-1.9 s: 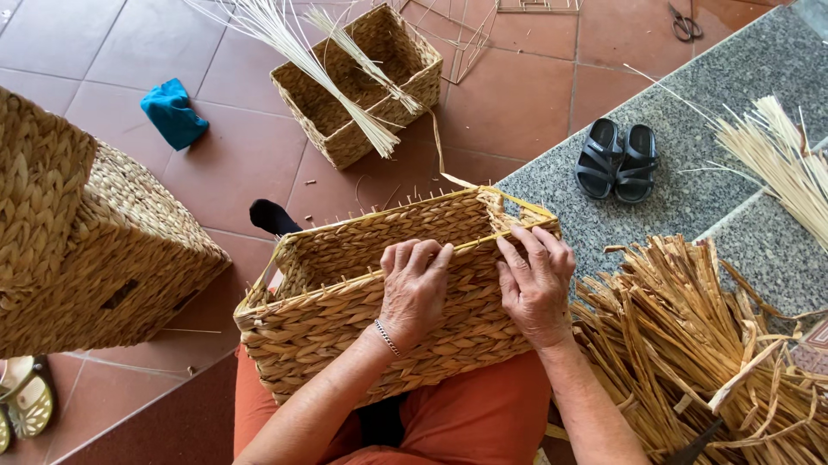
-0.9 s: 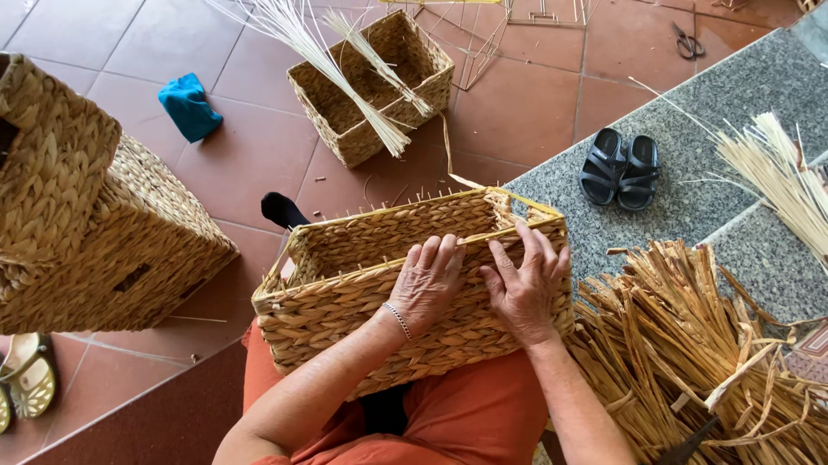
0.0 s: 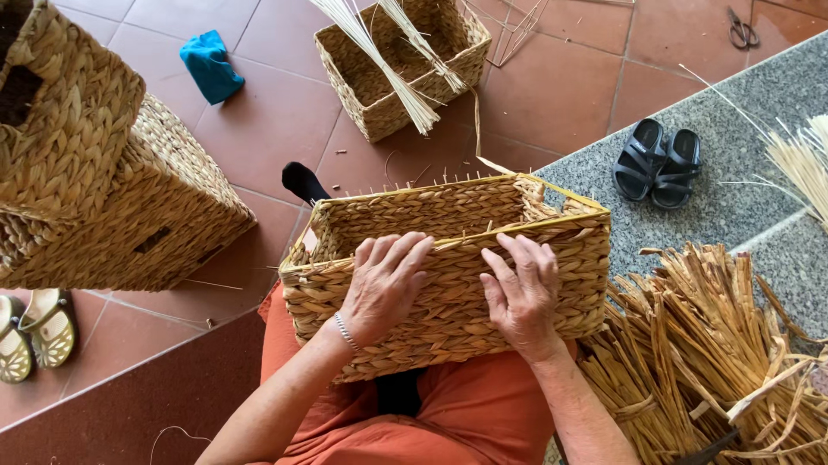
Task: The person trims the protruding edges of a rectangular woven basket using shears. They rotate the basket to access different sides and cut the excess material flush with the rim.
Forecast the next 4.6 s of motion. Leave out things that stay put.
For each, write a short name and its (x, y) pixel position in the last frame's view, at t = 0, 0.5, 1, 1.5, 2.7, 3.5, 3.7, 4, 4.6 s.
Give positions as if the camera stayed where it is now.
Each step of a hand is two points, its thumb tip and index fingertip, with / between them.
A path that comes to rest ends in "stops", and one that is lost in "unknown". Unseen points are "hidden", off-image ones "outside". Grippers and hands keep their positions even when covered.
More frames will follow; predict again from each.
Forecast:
rectangular woven basket with yellow rim: (442, 274) (445, 275) (446, 275) (446, 270) (441, 259) (435, 252) (437, 248) (442, 245) (424, 245)
left hand: (422, 274)/(428, 238) (458, 268)/(474, 235) (452, 280)/(470, 238) (394, 265)/(407, 229) (371, 285)/(381, 257) (320, 284)/(313, 259) (326, 283)/(324, 259) (329, 282)/(338, 257) (308, 288)/(289, 267)
right hand: (484, 272)/(487, 251) (484, 270)/(486, 249) (481, 270)/(483, 247) (478, 269)/(481, 247) (428, 268)/(409, 255) (394, 273)/(381, 253) (406, 274)/(375, 258) (401, 270)/(374, 256) (385, 263)/(375, 249)

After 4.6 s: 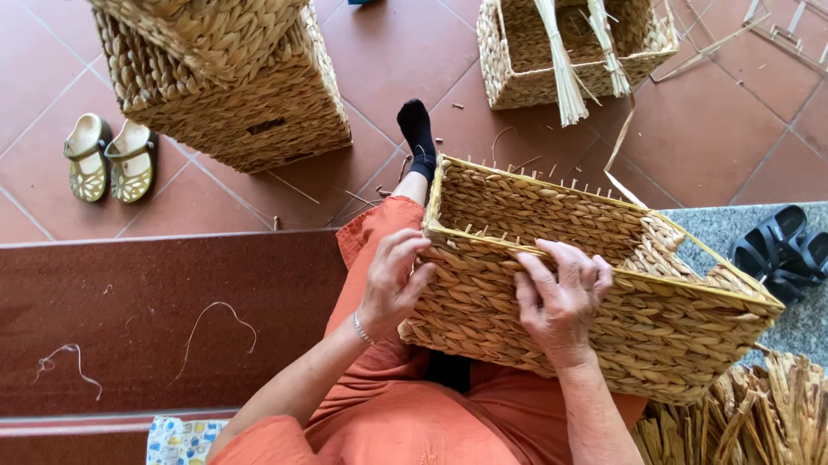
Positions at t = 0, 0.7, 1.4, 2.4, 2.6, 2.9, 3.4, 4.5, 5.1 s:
rectangular woven basket with yellow rim: (582, 276) (590, 285) (600, 305) (609, 297) (608, 297) (583, 286) (572, 284) (555, 281) (558, 277)
black-handled shears: hidden hidden hidden outside outside (609, 422) (496, 353) (523, 363) (511, 358)
left hand: (434, 263)/(428, 235) (445, 243)/(448, 220) (453, 268)/(453, 257) (444, 250)/(443, 244) (439, 250)/(433, 246) (430, 242)/(424, 242) (432, 251)/(424, 247) (398, 264)/(398, 261) (415, 263)/(414, 263)
right hand: (519, 272)/(520, 255) (555, 275)/(575, 256) outside outside outside (613, 458)/(564, 400) (533, 371)/(475, 346) (533, 393)/(503, 342) (515, 392)/(494, 342)

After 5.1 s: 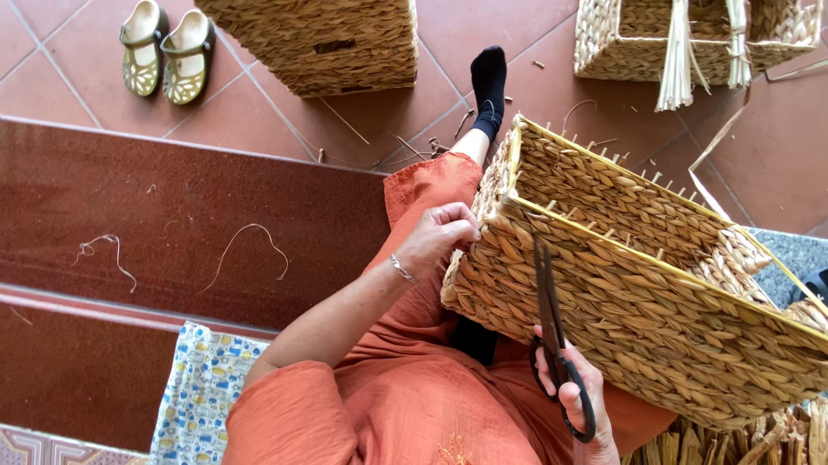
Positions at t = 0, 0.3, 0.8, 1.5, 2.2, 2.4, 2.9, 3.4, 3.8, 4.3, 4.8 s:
rectangular woven basket with yellow rim: (634, 275) (648, 278) (617, 274) (626, 274) (660, 199) (655, 205) (654, 212) (658, 207) (660, 201) (682, 171) (707, 165)
black-handled shears: (554, 346) (632, 380) (793, 462) (780, 423) (813, 324) (826, 314) (748, 362) (752, 357) (747, 350) outside outside
left hand: (477, 232)/(475, 232) (469, 209)/(476, 199) (463, 183)/(481, 175) (514, 167)/(531, 147) (508, 192)/(512, 130) (503, 201)/(502, 141) (499, 195)/(506, 140) (523, 182)/(521, 139) (494, 172)/(504, 171) (492, 138)/(510, 133) outside/(572, 51)
right hand: (566, 382)/(541, 327) (600, 388)/(617, 362) (755, 430)/(796, 446) (741, 399)/(775, 409) (792, 304)/(766, 279) (786, 308)/(762, 282) (783, 322)/(762, 294) (778, 327)/(763, 297) (773, 320)/(764, 296) outside outside

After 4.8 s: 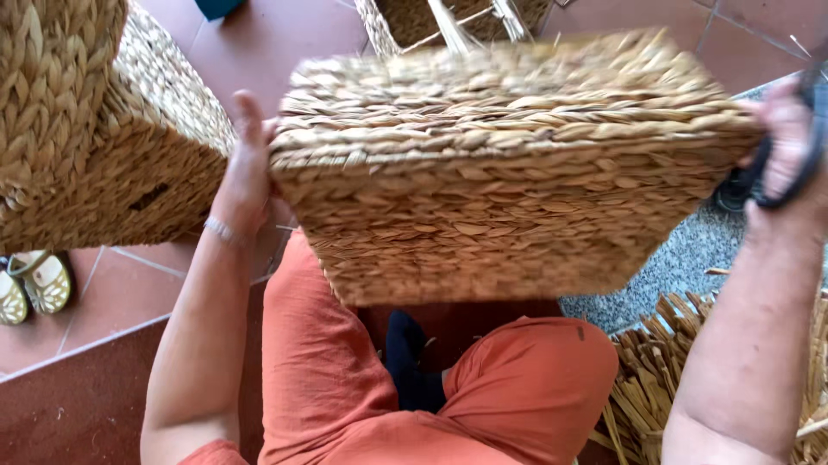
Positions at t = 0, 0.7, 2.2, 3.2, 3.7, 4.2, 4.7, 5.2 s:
rectangular woven basket with yellow rim: (498, 168) (501, 172) (502, 208) (504, 226) (504, 224) (504, 225) (499, 226) (485, 225)
black-handled shears: (792, 149) (671, 149) (684, 185) (663, 252) (647, 264) (619, 246) (610, 250) (648, 259)
left hand: (238, 101)/(318, 117) (387, 162)/(373, 139) (367, 154)/(364, 162) (546, 183)/(547, 181) (570, 169)/(570, 172) (576, 172)/(576, 177) (577, 159)/(578, 158) (553, 179)/(546, 180)
right hand: (764, 98)/(751, 98) (639, 171)/(652, 167) (662, 188)/(666, 189) (632, 261)/(666, 245) (629, 286)/(662, 255) (602, 264)/(625, 234) (601, 265)/(624, 236) (629, 278)/(658, 249)

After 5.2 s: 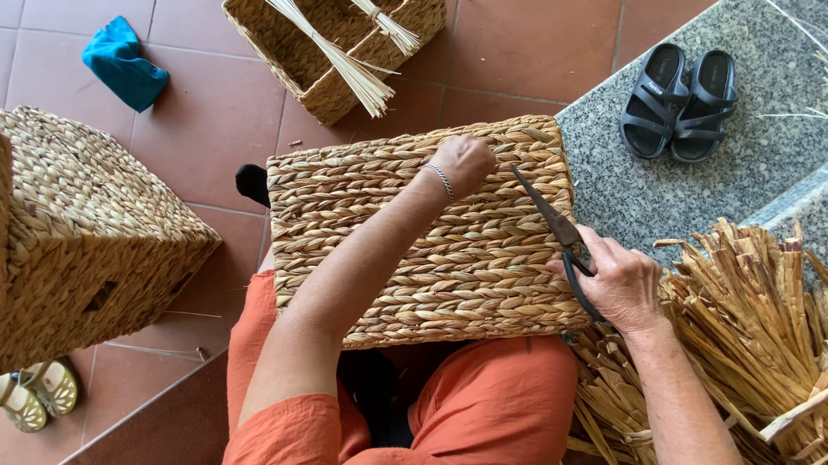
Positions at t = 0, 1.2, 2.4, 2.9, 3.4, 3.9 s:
rectangular woven basket with yellow rim: (422, 235) (422, 241) (425, 224) (430, 222) stops
black-handled shears: (567, 239) (525, 240) (501, 291) (463, 290) stops
left hand: (475, 171)/(470, 173) (468, 159)/(465, 163) (372, 269)/(373, 256) (387, 265)/(390, 255) stops
right hand: (550, 264)/(576, 225) (517, 259)/(539, 221) (500, 327)/(517, 274) (475, 319)/(471, 273) (475, 313)/(476, 272) (469, 311)/(472, 267)

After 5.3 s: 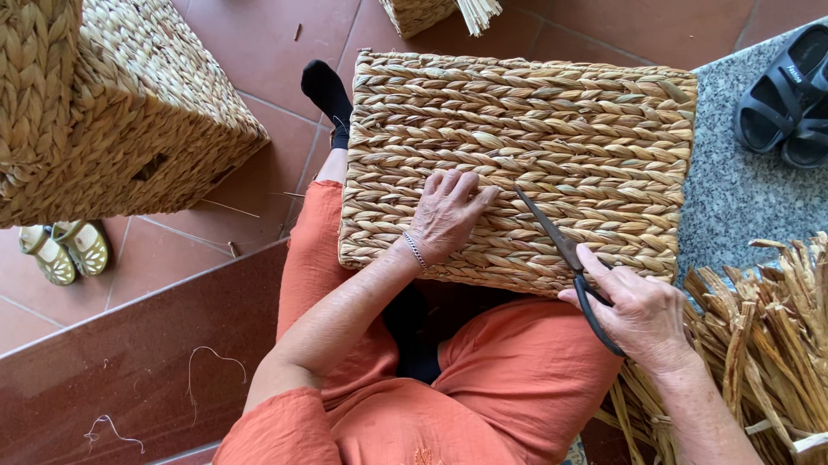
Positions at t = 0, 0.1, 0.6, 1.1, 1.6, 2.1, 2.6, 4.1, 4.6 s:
black-handled shears: (573, 262) (568, 263) (555, 245) (526, 241) (661, 194) (485, 180) (433, 155) (762, 133) (747, 92)
left hand: (476, 207)/(496, 186) (480, 206)/(496, 185) (472, 206)/(486, 190) (465, 207)/(482, 186) (351, 132)/(354, 119) (374, 121)/(377, 111) (371, 106)/(367, 106) (380, 113)/(361, 98) (363, 91)/(367, 95)
right hand: (563, 296)/(579, 246) (561, 298)/(575, 247) (572, 269)/(571, 225) (533, 274)/(547, 229) (628, 222)/(657, 189) (473, 218)/(498, 163) (435, 192)/(448, 136) (727, 149)/(741, 141) (735, 101)/(722, 106)

